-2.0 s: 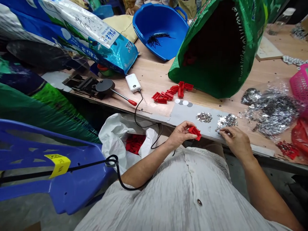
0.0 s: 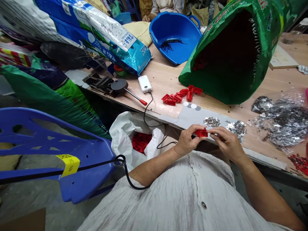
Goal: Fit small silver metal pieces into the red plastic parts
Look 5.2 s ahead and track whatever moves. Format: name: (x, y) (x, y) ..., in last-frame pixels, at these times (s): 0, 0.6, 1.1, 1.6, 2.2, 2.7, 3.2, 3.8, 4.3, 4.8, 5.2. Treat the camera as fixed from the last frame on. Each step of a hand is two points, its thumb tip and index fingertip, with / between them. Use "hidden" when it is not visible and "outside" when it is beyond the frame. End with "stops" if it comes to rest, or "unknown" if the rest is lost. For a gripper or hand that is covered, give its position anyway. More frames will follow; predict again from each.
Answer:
red plastic part: (202, 133) (201, 133) (197, 128) (198, 127) (199, 128) (200, 125) (203, 131) (205, 138) (205, 138) (204, 138) (202, 141)
small yellow-handled metal pick tool: (215, 134) (210, 133) (213, 132) (219, 127) (209, 134) (215, 128) (216, 129) (217, 134) (216, 135) (215, 137) (213, 138)
left hand: (207, 139)/(205, 129) (206, 140)/(207, 128) (200, 130)/(200, 121) (201, 133)/(204, 126) (200, 132)/(205, 128) (203, 131)/(203, 122) (207, 139)/(208, 129) (214, 144)/(214, 135) (212, 147)/(209, 135) (210, 147)/(207, 136) (207, 150)/(204, 138)
right hand: (212, 136)/(206, 132) (213, 136)/(204, 137) (212, 132)/(208, 133) (216, 129)/(215, 123) (207, 135)/(204, 133) (214, 131)/(210, 128) (215, 133)/(211, 129) (210, 136)/(213, 137) (211, 139)/(211, 137) (209, 140)/(210, 138) (208, 144)/(208, 141)

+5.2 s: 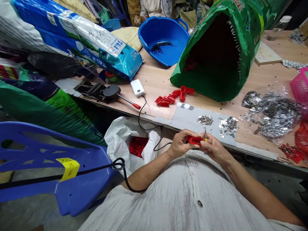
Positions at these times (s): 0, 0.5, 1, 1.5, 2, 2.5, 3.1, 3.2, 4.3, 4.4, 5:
red plastic part: (195, 140) (190, 132) (191, 131) (195, 134) (195, 131) (195, 130) (191, 126) (191, 126) (190, 129) (192, 130) (191, 133)
small yellow-handled metal pick tool: (206, 136) (209, 128) (206, 126) (207, 131) (207, 131) (206, 130) (202, 131) (203, 131) hidden hidden hidden
left hand: (200, 148)/(196, 137) (194, 137)/(190, 128) (196, 137)/(191, 127) (200, 140)/(200, 130) (197, 135)/(195, 125) (199, 135)/(197, 125) (193, 131)/(198, 123) (193, 131)/(198, 124) (190, 125)/(187, 128) (190, 126)/(189, 129) (188, 129)/(186, 133)
right hand: (201, 142)/(201, 140) (208, 128)/(206, 128) (206, 127)/(206, 128) (199, 134)/(203, 133) (203, 132)/(202, 131) (200, 133)/(202, 131) (200, 132)/(196, 131) (200, 132)/(196, 131) (202, 134)/(197, 124) (200, 135)/(195, 125) (214, 129)/(207, 126)

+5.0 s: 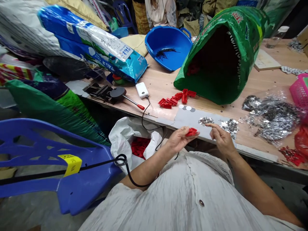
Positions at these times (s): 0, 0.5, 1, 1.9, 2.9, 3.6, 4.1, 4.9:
red plastic part: (192, 132) (139, 146) hidden hidden hidden hidden hidden hidden
red plastic part: (166, 106) (166, 106) (166, 106) (168, 107) (192, 132) (206, 139) (204, 135) (203, 137)
small yellow-handled metal pick tool: hidden (229, 135) (226, 135) (233, 135) (227, 138) (231, 136) (222, 137) (215, 138)
left hand: (189, 129)/(187, 132) (143, 149)/(142, 142) (164, 133)/(164, 130) (170, 109)/(170, 108) (196, 134)/(196, 128) (211, 143)/(210, 140) (209, 140)/(205, 134) (208, 139)/(208, 134)
right hand: (214, 129)/(207, 126) (226, 136)/(225, 135) (224, 137)/(223, 137) (229, 136)/(228, 135) (223, 137)/(223, 138) (227, 136)/(225, 135) (216, 138)/(215, 137) (211, 138)/(210, 138)

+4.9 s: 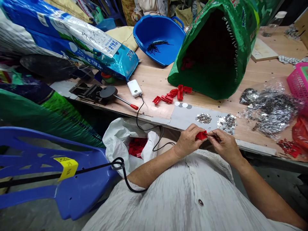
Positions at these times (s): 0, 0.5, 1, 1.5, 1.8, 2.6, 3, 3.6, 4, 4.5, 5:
small yellow-handled metal pick tool: (214, 136) (213, 135) (214, 136) (216, 136) (216, 134) (219, 134) (217, 135) (220, 134) (216, 135) (214, 135) (213, 135)
left hand: (207, 138)/(205, 133) (205, 138)/(206, 134) (205, 140)/(204, 134) (205, 138)/(204, 132) (203, 138)/(204, 134) (204, 134)/(204, 136) (201, 134)/(202, 137) (205, 136)/(205, 136) (205, 141)/(201, 129) stops

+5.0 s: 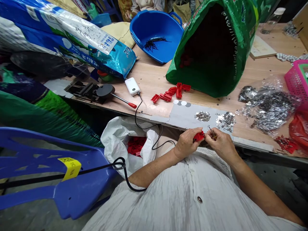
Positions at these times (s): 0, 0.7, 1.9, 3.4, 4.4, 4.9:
red plastic part: (199, 136) (199, 136) (196, 139) (187, 126) (193, 126) (187, 124)
small yellow-handled metal pick tool: (212, 133) (212, 132) (207, 136) (204, 117) (202, 122) (200, 125)
left hand: (202, 139)/(203, 130) (204, 141)/(203, 132) (202, 148)/(198, 138) (192, 130)/(189, 120) (195, 129)/(196, 118) (192, 129)/(192, 122)
right hand: (206, 136)/(208, 139) (206, 136)/(207, 138) (201, 141)/(203, 139) (203, 119)/(203, 119) (198, 132)/(197, 129) (199, 127)/(194, 123)

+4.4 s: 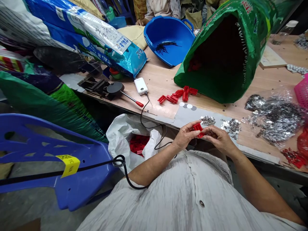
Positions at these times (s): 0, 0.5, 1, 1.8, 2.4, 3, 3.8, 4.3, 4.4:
red plastic part: (198, 130) (192, 127) (194, 127) (190, 126) (195, 131) (140, 145) hidden hidden hidden
red plastic part: (162, 99) (162, 99) (162, 99) (162, 99) (162, 99) (162, 99) (161, 99) (172, 114) (179, 121)
small yellow-handled metal pick tool: (207, 127) (205, 129) (203, 132) (205, 130) (218, 134) (230, 139) (228, 137) (220, 135) (215, 134)
left hand: (201, 132)/(201, 122) (196, 133)/(197, 125) (196, 132)/(200, 125) (196, 130)/(194, 124) (193, 126)/(195, 129) (145, 149)/(145, 140) (165, 103)/(161, 96) (173, 116)/(170, 114) (179, 123)/(178, 120)
right hand: (203, 136)/(202, 133) (204, 131)/(199, 127) (203, 132)/(198, 131) (203, 132)/(200, 129) (201, 133)/(196, 129) (227, 139)/(225, 137) (224, 140)/(225, 138) (217, 136)/(216, 134) (212, 135)/(212, 134)

